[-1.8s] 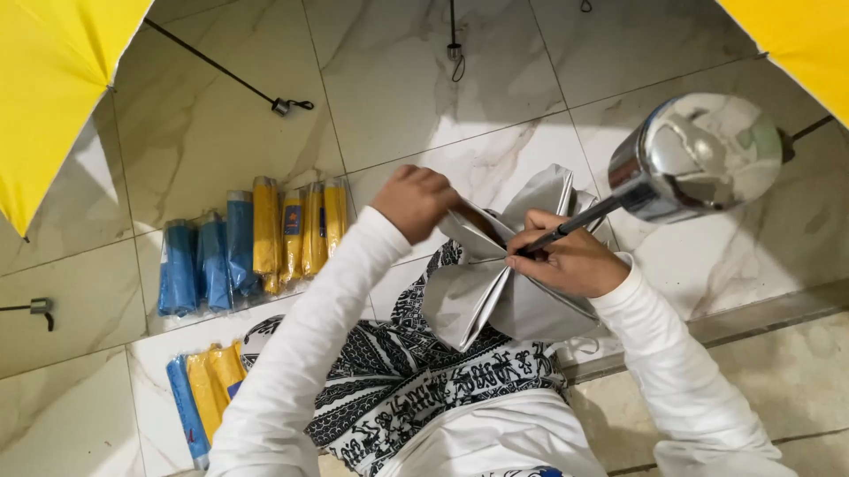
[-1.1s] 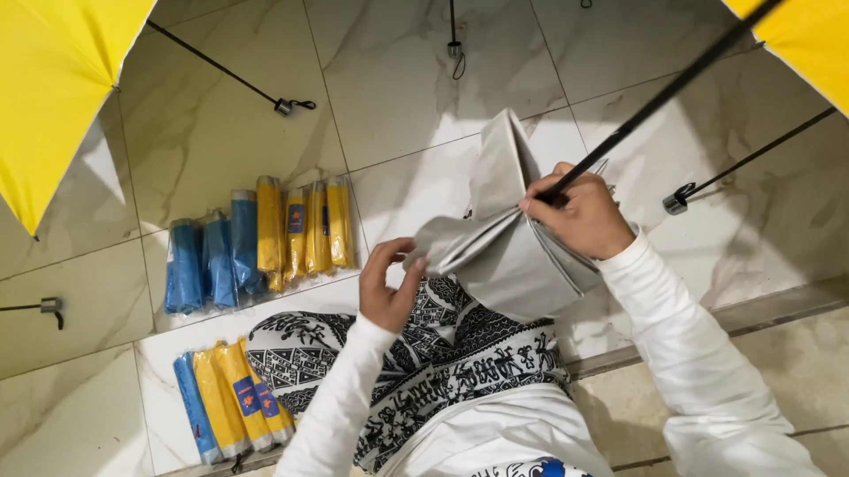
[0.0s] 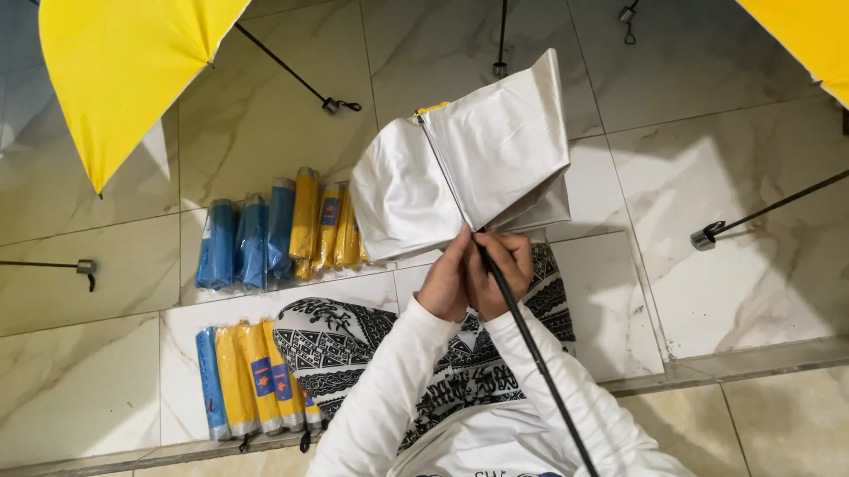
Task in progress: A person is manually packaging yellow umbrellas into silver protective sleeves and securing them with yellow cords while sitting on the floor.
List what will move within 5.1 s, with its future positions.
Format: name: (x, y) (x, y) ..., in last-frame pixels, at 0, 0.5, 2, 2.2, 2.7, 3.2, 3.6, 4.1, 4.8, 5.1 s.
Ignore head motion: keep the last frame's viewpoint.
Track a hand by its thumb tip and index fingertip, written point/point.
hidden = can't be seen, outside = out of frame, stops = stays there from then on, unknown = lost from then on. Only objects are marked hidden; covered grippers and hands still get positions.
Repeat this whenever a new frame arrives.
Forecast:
silver and yellow folding umbrella: (458, 179) (445, 165) (452, 258) (451, 258) (453, 269) (452, 276) (456, 269) (459, 276) (470, 300) (470, 305)
left hand: (465, 220)/(494, 225) (446, 227)/(440, 215) (397, 305)/(405, 237) (395, 307)/(408, 246) (401, 301)/(427, 273) (408, 320)/(406, 260) (430, 317)/(418, 251) (417, 312)/(437, 267) (418, 317)/(445, 281) (419, 315)/(446, 285)
right hand: (473, 241)/(479, 236) (438, 263)/(429, 252) (497, 259)/(503, 221) (494, 262)/(501, 222) (468, 296)/(431, 254) (458, 274)/(442, 266) (454, 265)/(444, 264) (454, 271)/(454, 238) (455, 275)/(473, 270) (456, 271)/(472, 270)

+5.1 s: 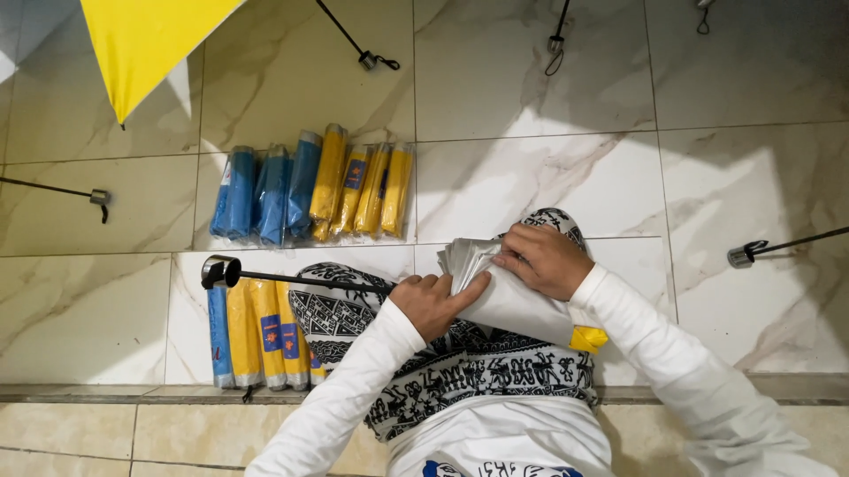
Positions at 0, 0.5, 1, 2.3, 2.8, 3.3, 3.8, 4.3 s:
silver and yellow folding umbrella: (507, 297) (505, 300) (510, 301) (517, 277) (517, 282) (519, 304) (515, 297) (521, 305)
left hand: (450, 299)/(485, 273) (452, 297)/(486, 283) (456, 305)/(489, 289) (477, 318)/(500, 269) (462, 305)/(495, 276) (462, 308)/(497, 292) (457, 309)/(485, 280) (462, 318)/(492, 291)
right hand: (496, 259)/(513, 260) (488, 270)/(491, 252) (471, 261)/(474, 243) (512, 310)/(504, 275) (514, 274)/(514, 244) (490, 273)/(492, 272) (513, 303)/(517, 285) (508, 293)/(528, 282)

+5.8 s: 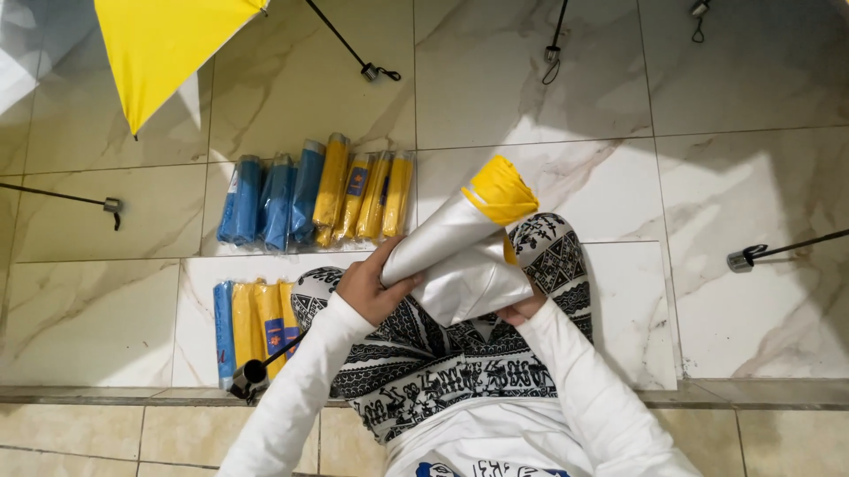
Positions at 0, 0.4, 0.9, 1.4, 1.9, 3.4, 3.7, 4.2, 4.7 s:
silver and yellow folding umbrella: (451, 241) (449, 244) (441, 238) (450, 247) (446, 252) (437, 247) (453, 260) (466, 284) (490, 308)
left hand: (418, 282)/(405, 237) (427, 277)/(413, 250) (419, 276)/(419, 268) (425, 293)/(426, 297) (428, 300)/(421, 307) (428, 277)/(425, 276) (419, 275)/(410, 277) (431, 304)/(431, 285) (461, 360)/(448, 276)
right hand: (468, 274)/(466, 276) (489, 305)/(483, 312) (540, 229)/(535, 220) (495, 217)/(499, 212) (500, 204)/(497, 200) (498, 307)/(488, 303) (484, 328)/(474, 314) (490, 305)/(474, 297) (482, 279)/(481, 279)

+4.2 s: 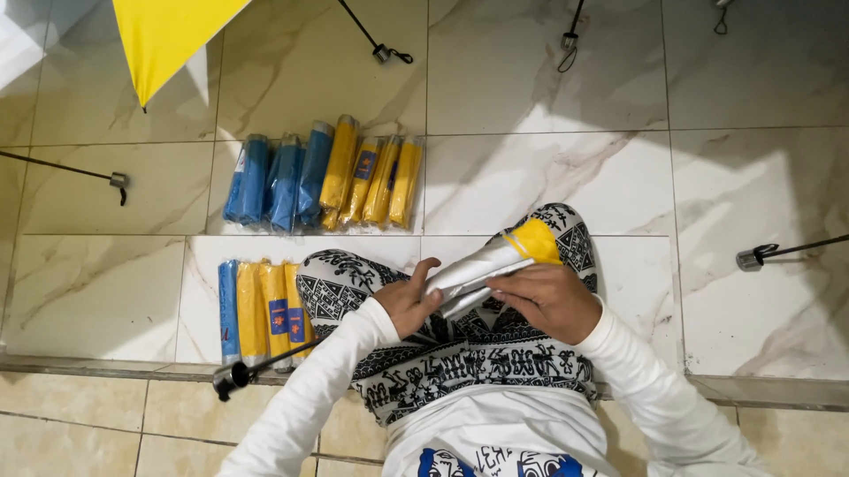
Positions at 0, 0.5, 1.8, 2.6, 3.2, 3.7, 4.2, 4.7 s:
silver and yellow folding umbrella: (478, 269) (501, 294) (497, 280) (501, 302) (507, 308) (508, 315) (504, 292) (526, 231)
left hand: (442, 288)/(441, 269) (469, 345)/(460, 260) (469, 316)/(463, 245) (490, 339)/(491, 269) (476, 303)/(493, 283) (475, 302)/(487, 285) (457, 262)/(469, 246) (519, 260)/(495, 199)
right hand: (502, 291)/(486, 282) (495, 264)/(494, 264) (508, 311)/(508, 309) (512, 296)/(511, 292) (507, 291)/(513, 296) (508, 309)/(522, 304) (567, 266)/(547, 262) (534, 256)/(559, 214)

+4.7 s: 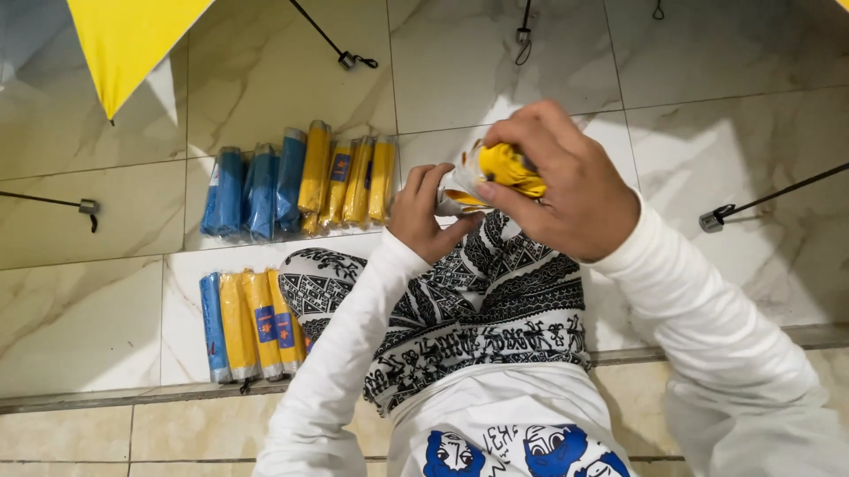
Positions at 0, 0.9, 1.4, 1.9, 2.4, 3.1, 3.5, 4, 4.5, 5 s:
silver and yellow folding umbrella: (478, 179) (464, 187) (473, 181) hidden hidden (555, 270) (566, 274) (571, 284) stops
left hand: (481, 216)/(453, 165) (495, 209)/(473, 173) (507, 218)/(484, 172) (415, 200)/(431, 173) (486, 260)/(475, 227) (527, 288)/(531, 260) (543, 269)/(539, 263) (549, 280)/(543, 279) (544, 277)/(536, 278) (539, 274)/(527, 277)
right hand: (478, 185)/(492, 142) (451, 208)/(442, 161) (411, 188)/(392, 70) (396, 192)/(404, 160) (440, 214)/(449, 195) (577, 266)/(579, 257) (596, 275)/(590, 276) (589, 291)/(596, 289) (598, 284)/(597, 291) (597, 279)/(599, 286)

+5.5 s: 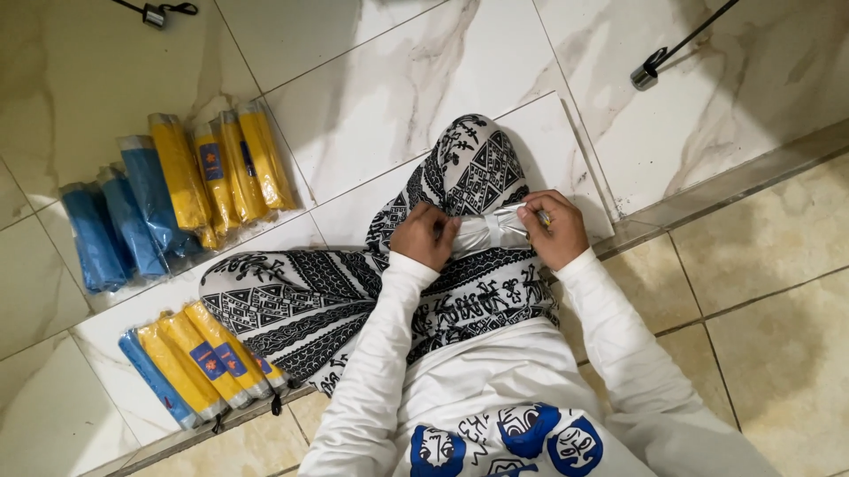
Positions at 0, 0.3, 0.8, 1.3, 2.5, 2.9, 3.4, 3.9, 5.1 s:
right hand: (524, 210)/(527, 217) (522, 208)/(524, 214) (520, 209)/(523, 209) (516, 225)/(521, 225) (525, 209)/(530, 209) (516, 237)/(515, 213) (518, 238)/(519, 229) (518, 221)/(520, 221) (521, 214)/(523, 215)

